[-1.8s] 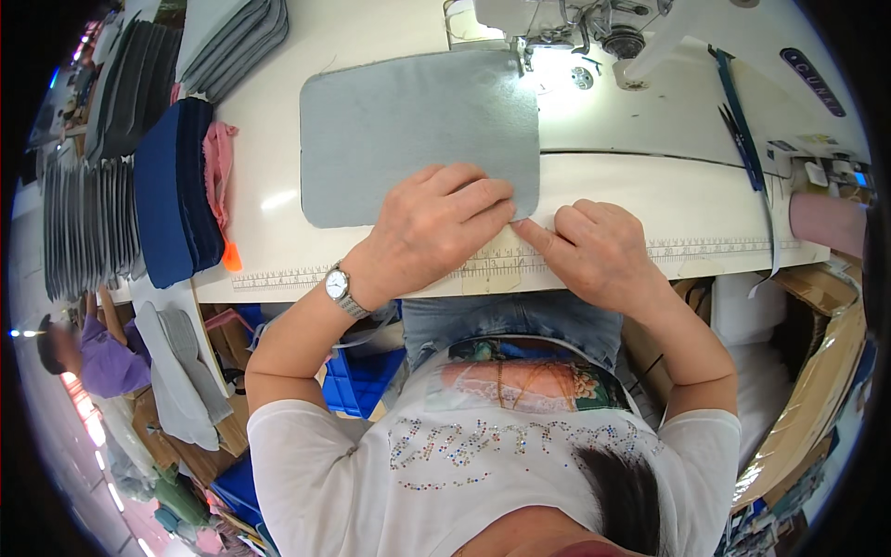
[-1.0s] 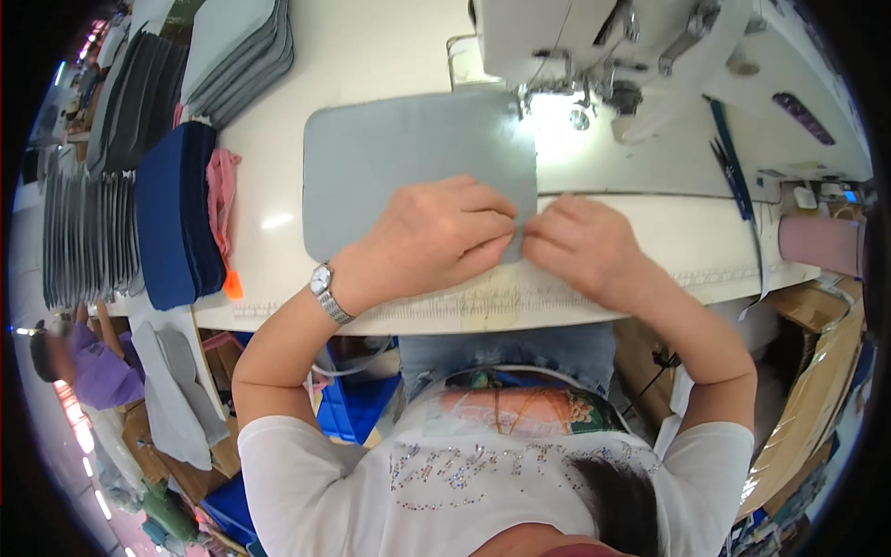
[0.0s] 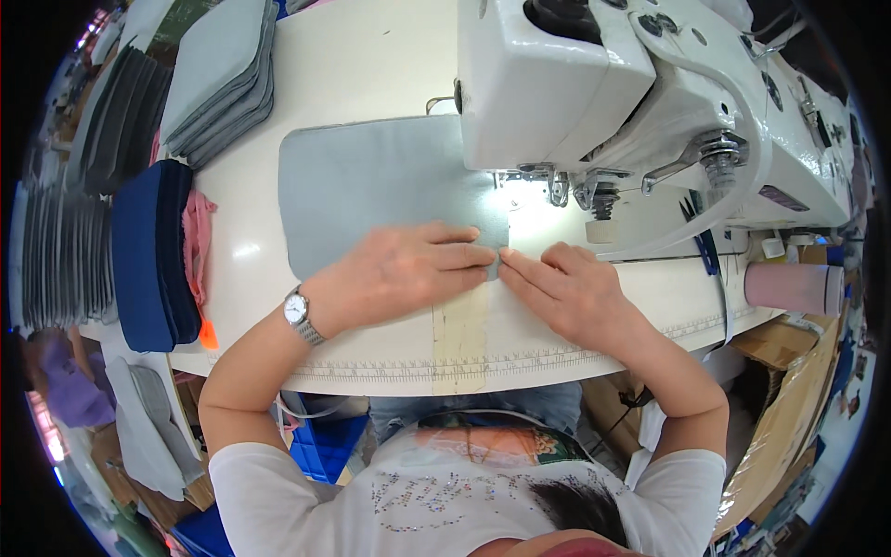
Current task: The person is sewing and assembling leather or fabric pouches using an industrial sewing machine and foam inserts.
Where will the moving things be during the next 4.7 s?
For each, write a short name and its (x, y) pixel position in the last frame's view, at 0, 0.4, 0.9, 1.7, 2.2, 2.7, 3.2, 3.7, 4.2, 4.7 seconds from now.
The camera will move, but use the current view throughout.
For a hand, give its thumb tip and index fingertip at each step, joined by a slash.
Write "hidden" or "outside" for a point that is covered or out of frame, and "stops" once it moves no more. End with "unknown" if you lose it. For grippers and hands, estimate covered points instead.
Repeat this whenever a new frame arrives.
gray and navy fabric pouch panel: (393, 199) (388, 150) (371, 194) (409, 269) (410, 271) (410, 266) (415, 268) (426, 265) (413, 197) (433, 196)
left hand: (450, 284)/(473, 275) (453, 219)/(478, 210) (466, 230)/(493, 203) (440, 324)/(453, 300) (420, 378)/(441, 369) (469, 338)/(483, 306) (460, 294)/(468, 255) (480, 326)/(497, 285) (467, 270)/(479, 240) (397, 273)/(433, 250)
right hand: (537, 294)/(514, 268) (538, 249)/(513, 218) (532, 235)/(508, 218) (538, 222)/(525, 211) (497, 369)/(487, 360) (495, 375)/(484, 362) (498, 389)/(492, 378) (534, 375)/(517, 362) (521, 302)/(512, 289) (514, 337)/(516, 332)

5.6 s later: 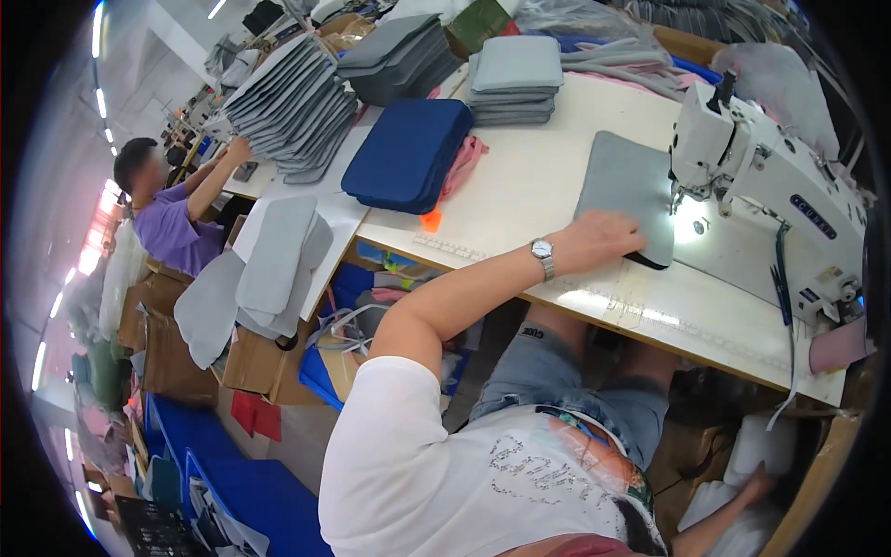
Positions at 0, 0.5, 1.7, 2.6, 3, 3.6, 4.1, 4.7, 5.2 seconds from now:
white foam insert: (762, 448) (717, 515) (631, 261) hidden hidden hidden hidden hidden hidden
left hand: (622, 248)/(624, 248) (616, 222)/(614, 215) (631, 241)/(637, 230) (587, 209)/(588, 207) (586, 200)/(585, 198) (628, 264)/(659, 253) (631, 276)/(649, 261) (633, 277)/(649, 273) (630, 279)/(649, 274)
right hand: (764, 463)/(771, 471) (718, 531)/(731, 512) (636, 289)/(645, 273) (633, 254)/(634, 242) (630, 253)/(625, 236) (668, 297)/(663, 279) (655, 309)/(654, 286) (664, 306)/(662, 280) (674, 280)/(671, 256)

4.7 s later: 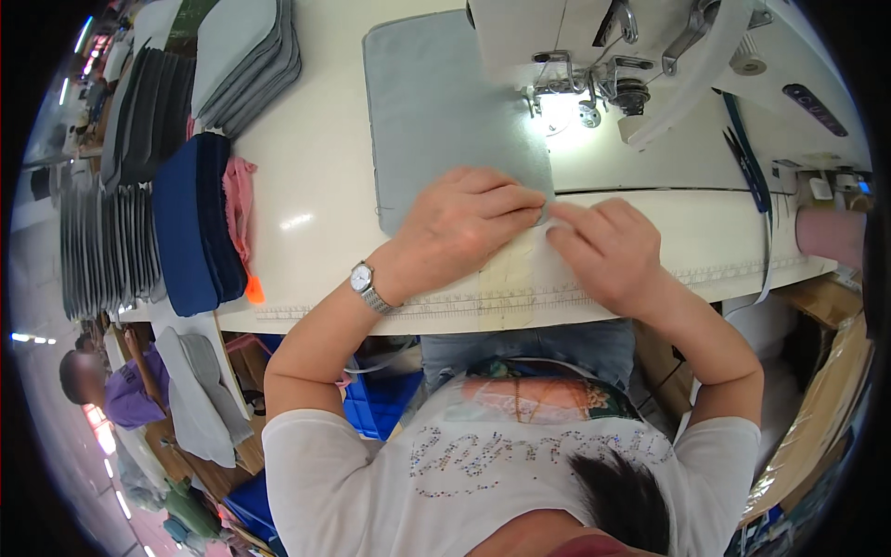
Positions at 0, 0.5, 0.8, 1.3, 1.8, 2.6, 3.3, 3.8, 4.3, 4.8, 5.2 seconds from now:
gray and navy fabric pouch panel: (455, 123) (455, 118) (455, 112) (448, 89) (442, 71) (403, 97) (400, 91) (399, 120) (413, 156) (420, 164) (419, 167)
left hand: (510, 226)/(531, 214) (507, 231)/(532, 214) (509, 225)/(533, 208) (503, 201)/(531, 182) (500, 164)/(524, 148) (507, 159)/(533, 134) (477, 164)/(469, 160) (511, 157)/(520, 138) (539, 168)/(538, 144) (531, 184)/(536, 162) (453, 259)/(498, 232)
right hand: (572, 252)/(556, 221) (577, 204)/(559, 171) (575, 195)/(557, 161) (577, 187)/(555, 160) (571, 170)/(549, 143) (567, 161)/(548, 146) (514, 158)/(510, 148) (549, 203)/(537, 184) (580, 152)/(567, 140) (580, 154)/(563, 142) (557, 184)/(524, 162)

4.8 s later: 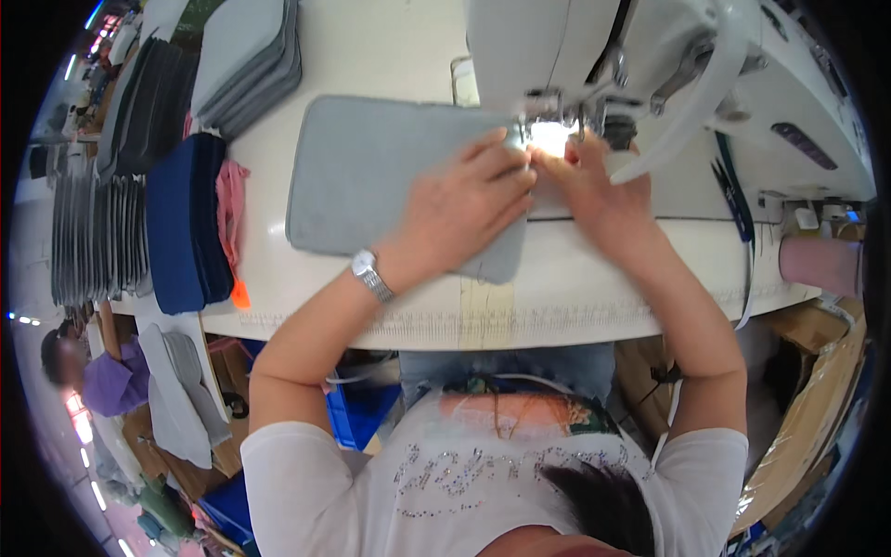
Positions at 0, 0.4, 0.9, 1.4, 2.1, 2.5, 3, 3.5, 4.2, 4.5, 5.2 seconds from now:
gray and navy fabric pouch panel: (408, 181) (407, 185) (403, 181) (403, 182) (408, 177) (407, 173) (410, 160) (416, 152) (409, 148) (411, 137) (408, 106)
left hand: (515, 207)/(521, 185) (435, 276)/(480, 252) (449, 282)/(481, 262) (492, 231)/(506, 193) (499, 247)/(512, 218) (497, 257)/(519, 223) (506, 234)/(526, 208) (508, 220)/(528, 198) (508, 222)/(522, 205) (508, 213)/(523, 197) (503, 176)/(518, 160)
right hand: (566, 178)/(550, 166) (541, 207)/(509, 185) (524, 241)/(523, 172) (526, 248)/(529, 175) (526, 230)/(529, 161) (534, 222)/(539, 165) (543, 204)/(559, 167) (571, 184)/(562, 172) (561, 198)/(540, 180) (563, 188)/(542, 167) (570, 178)/(537, 154)

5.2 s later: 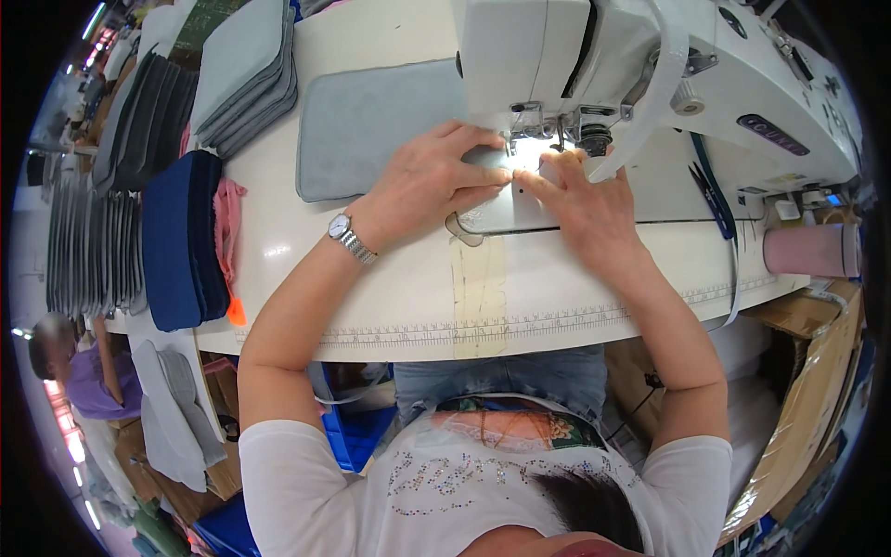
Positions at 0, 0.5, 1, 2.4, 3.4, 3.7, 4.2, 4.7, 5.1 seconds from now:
gray and navy fabric pouch panel: (401, 128) (389, 151) (388, 154) (436, 223) (257, 292) (214, 287) (221, 53) stops
left hand: (491, 193)/(506, 177) (481, 207)/(492, 179) (465, 203)/(476, 170) (498, 245)/(495, 174) (237, 348)/(221, 322) (208, 356)/(183, 333) (253, 79)/(245, 52) (189, 272)/(180, 287) (187, 389)/(179, 389)
right hand: (555, 192)/(523, 171) (559, 190)/(527, 170) (558, 193)/(529, 175) (573, 198)/(536, 178) (567, 171)/(540, 155) (571, 175)/(545, 156) (572, 201)/(550, 188) (584, 179)/(562, 163) (581, 156)/(560, 141)

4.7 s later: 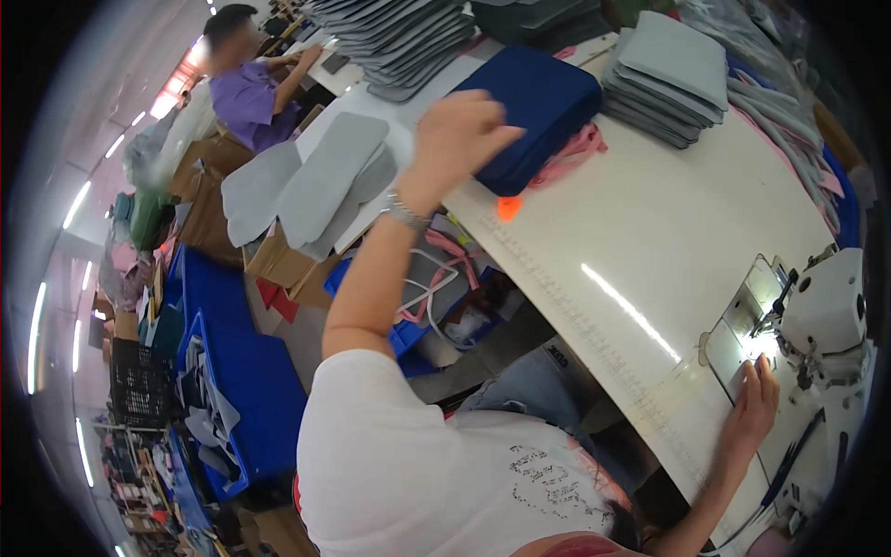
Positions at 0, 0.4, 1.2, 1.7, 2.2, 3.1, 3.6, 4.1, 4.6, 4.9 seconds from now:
gray fabric piece with red backing: (331, 178) (331, 178) (317, 180) (336, 174) (324, 189) (640, 295) (660, 317) (638, 343) (612, 340) (610, 339)
left hand: (510, 138)/(487, 135) (356, 186)/(346, 178) (368, 172)/(362, 166) (324, 180)/(308, 171) (353, 195)/(347, 181) (617, 342)/(622, 322) (621, 344)/(619, 335) (604, 336)/(617, 325) (590, 341)/(596, 336) (588, 342)/(590, 337)
right hand: (750, 388)/(752, 367) (758, 374)/(759, 353) (765, 372)/(767, 350) (766, 375)/(767, 353) (765, 378)/(767, 357) (644, 336)/(625, 328) (645, 342)/(633, 334) (626, 346)/(636, 333) (608, 344)/(602, 342) (604, 349)/(598, 347)

